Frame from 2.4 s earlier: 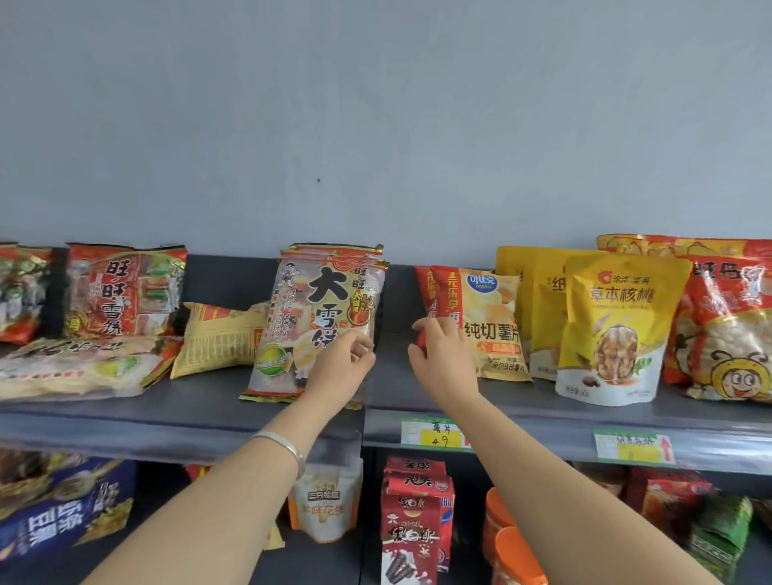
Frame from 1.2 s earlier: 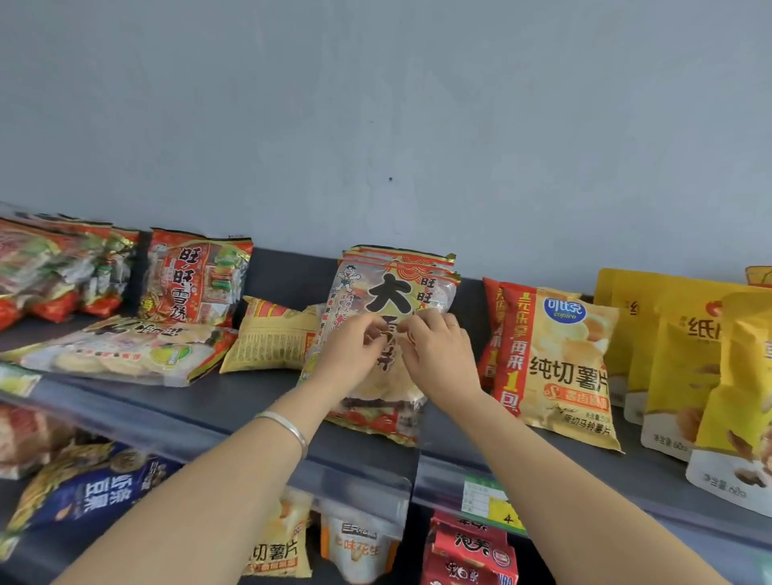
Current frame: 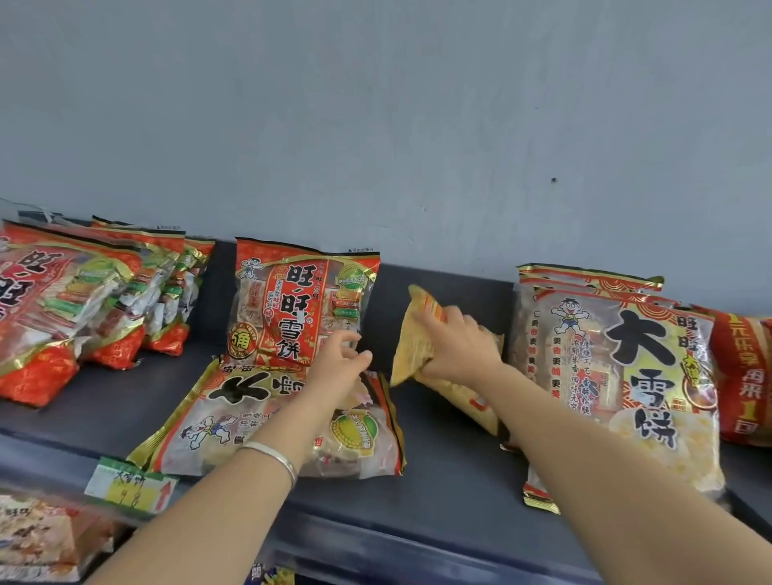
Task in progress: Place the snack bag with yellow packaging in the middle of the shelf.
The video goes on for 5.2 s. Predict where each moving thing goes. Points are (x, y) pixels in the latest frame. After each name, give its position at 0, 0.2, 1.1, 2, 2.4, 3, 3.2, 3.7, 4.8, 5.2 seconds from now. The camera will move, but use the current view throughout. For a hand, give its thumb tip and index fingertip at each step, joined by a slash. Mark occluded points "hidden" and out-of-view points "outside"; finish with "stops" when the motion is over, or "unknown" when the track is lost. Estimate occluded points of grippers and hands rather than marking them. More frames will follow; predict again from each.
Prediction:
yellow potato chip bag: (444, 359) (421, 342) (551, 324) outside outside outside stops
large white rice cracker bag: (271, 422) (271, 422) (271, 422) (271, 422) (271, 422) (271, 422) (271, 422) (291, 423) (316, 380) (417, 329)
left hand: (369, 348)/(363, 333) (375, 317)/(367, 307) (557, 303)/(497, 273) outside outside (546, 403)/(543, 376) (421, 382)/(426, 358) (251, 377)/(251, 357) (231, 316)/(236, 283) (405, 297)/(336, 242)
right hand: (418, 365)/(415, 308) (411, 311)/(427, 267) (565, 328)/(566, 306) outside outside (597, 412)/(577, 384) (459, 404)/(454, 373) (292, 380)/(299, 353) (318, 290)/(339, 297) (514, 262)/(514, 275)

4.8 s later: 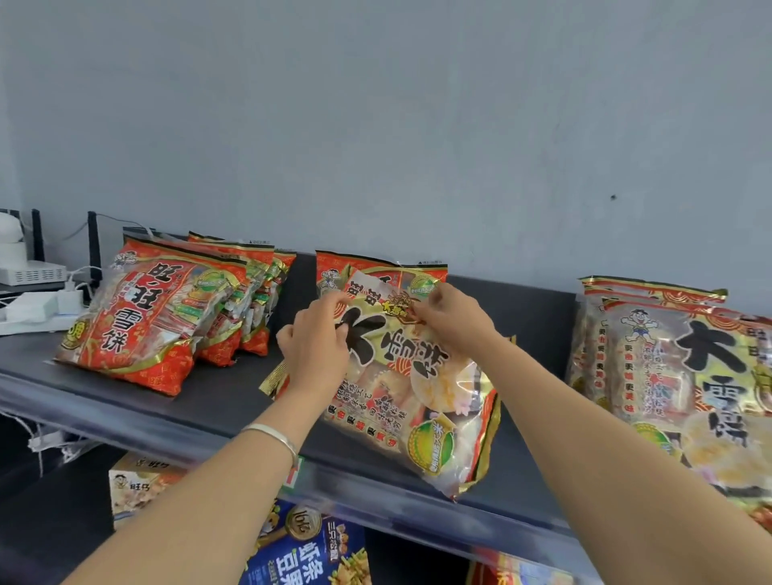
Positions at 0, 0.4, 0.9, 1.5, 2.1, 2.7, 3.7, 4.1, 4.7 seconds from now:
large white rice cracker bag: (392, 380) (479, 334) (630, 410) (630, 411) (649, 404) stops
left hand: (341, 321)/(345, 292) (499, 306)/(438, 259) (708, 419)/(662, 339) (735, 442)/(700, 384) outside outside outside outside outside
right hand: (410, 300)/(426, 306) (595, 277)/(595, 288) outside outside outside outside outside outside outside

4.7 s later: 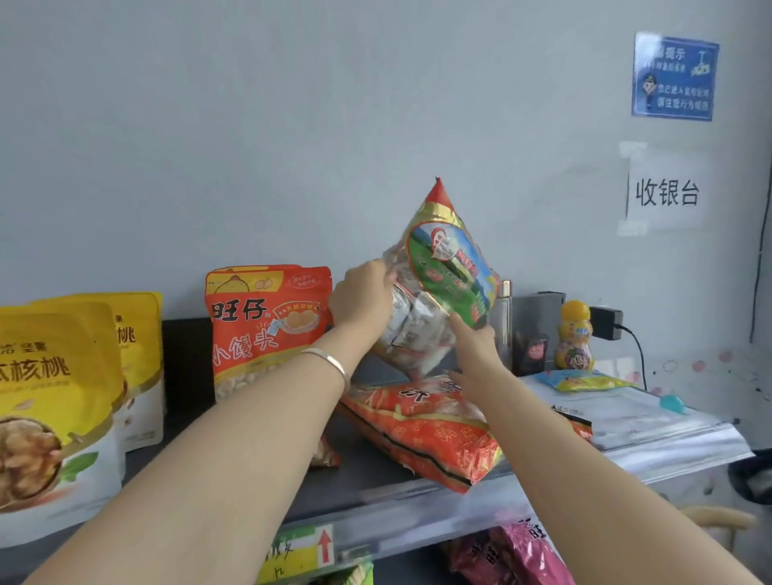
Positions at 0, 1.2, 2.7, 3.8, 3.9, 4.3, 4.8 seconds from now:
red rice cracker bag: (432, 283) (388, 235) outside outside outside outside outside
left hand: (388, 268)/(384, 269) (211, 231)/(235, 249) unknown
right hand: (450, 316)/(475, 327) (345, 280)/(358, 272) outside outside outside outside outside

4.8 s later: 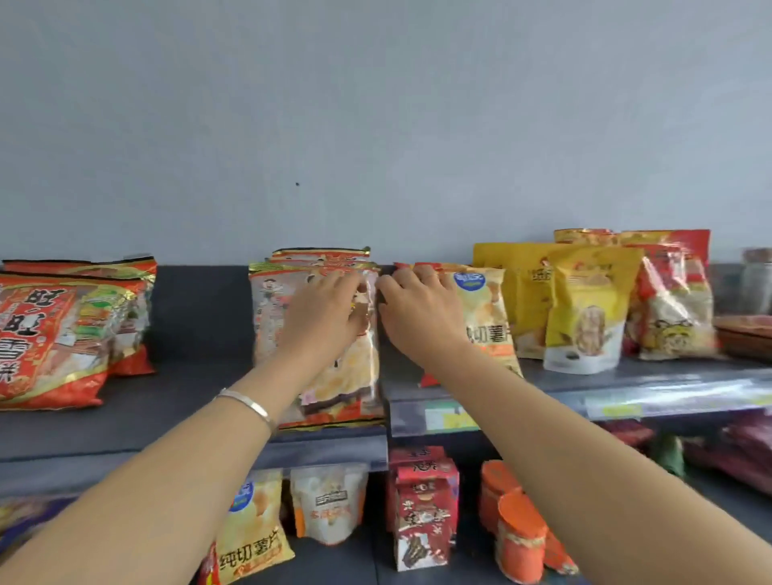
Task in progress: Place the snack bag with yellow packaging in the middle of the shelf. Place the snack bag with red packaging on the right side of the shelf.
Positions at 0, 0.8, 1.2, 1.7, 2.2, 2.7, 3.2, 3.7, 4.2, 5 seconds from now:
red rice cracker bag: (744, 338) (744, 338) (744, 338) outside (771, 342) outside (768, 299) (530, 324) (241, 342) outside
left hand: (365, 299)/(363, 280) (719, 311)/(727, 295) outside outside/(751, 316) outside/(725, 316) outside/(749, 274) (738, 266)/(688, 271) (485, 305)/(445, 308) (148, 332)/(82, 328) outside
right hand: (395, 318)/(394, 301) (737, 312)/(734, 306) outside outside outside outside outside (605, 287)/(561, 300) (302, 276)/(300, 283) (9, 293)/(70, 289)

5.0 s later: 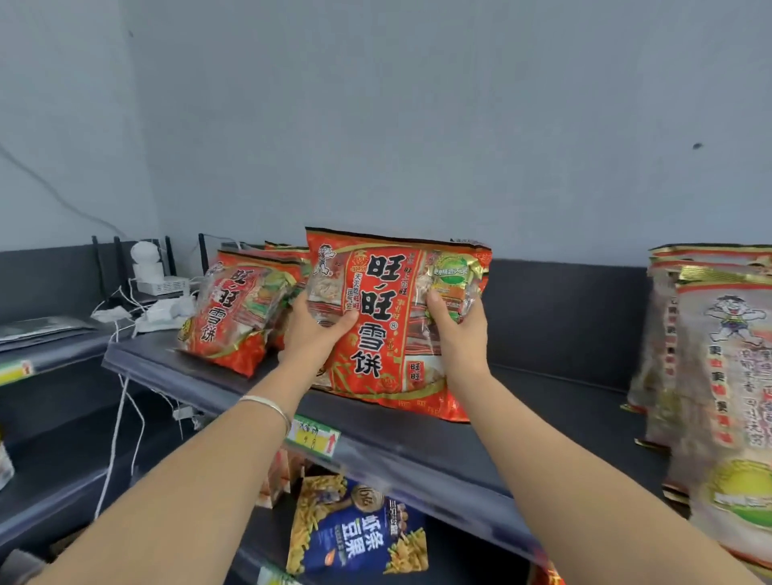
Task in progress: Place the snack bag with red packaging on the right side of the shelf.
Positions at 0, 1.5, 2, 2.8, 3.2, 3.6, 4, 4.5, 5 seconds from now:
red rice cracker bag: (432, 343) (432, 343) (452, 301) (481, 358) (488, 359) (481, 360) (475, 363) (475, 363) (460, 279)
red rice cracker bag: (388, 323) (379, 330) (379, 330) (379, 330) (379, 330) (379, 330) (391, 362) (427, 367) (420, 351)
red rice cracker bag: (467, 321) (467, 321) (428, 259) (483, 259) (491, 262) stops
left hand: (364, 306)/(306, 288) (425, 250)/(426, 239) (423, 261)/(422, 263) (459, 251)/(455, 258) (463, 258)/(459, 260) (453, 264)/(451, 249) (429, 296)/(417, 275) (442, 302)/(432, 277) (442, 279)/(443, 278)
right hand: (422, 287)/(449, 284) (446, 247)/(444, 242) (440, 254)/(437, 253) (498, 248)/(493, 250) (505, 253)/(502, 250) (471, 255)/(474, 254) (462, 294)/(456, 299) (496, 285)/(490, 288) (479, 272)/(478, 264)

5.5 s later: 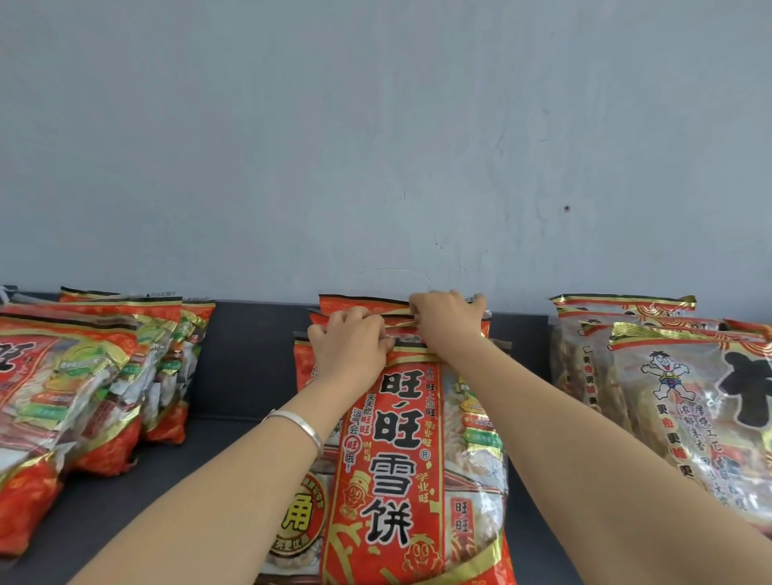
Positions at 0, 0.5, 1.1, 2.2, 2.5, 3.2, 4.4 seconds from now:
red rice cracker bag: (401, 328) (396, 328) (422, 332) stops
red rice cracker bag: (48, 416) (48, 416) (48, 416) (48, 416) (48, 416) (48, 416) outside
red rice cracker bag: (139, 380) (139, 380) (139, 380) (139, 324) (137, 335) (147, 340) (189, 348)
red rice cracker bag: (181, 368) (181, 368) (181, 368) (142, 303) (155, 305) (162, 303) (235, 321)
left hand: (391, 329)/(383, 330) (382, 330)/(376, 320) (234, 367)/(235, 356) (102, 293)/(114, 292) (105, 304)/(115, 300) (107, 302)/(111, 313) (75, 364)/(38, 337)
right hand: (425, 315)/(414, 312) (414, 318)/(413, 300) (259, 359)/(262, 339) (143, 292)/(145, 288) (143, 300)/(151, 288) (165, 287)/(158, 290) (166, 328)/(176, 301)

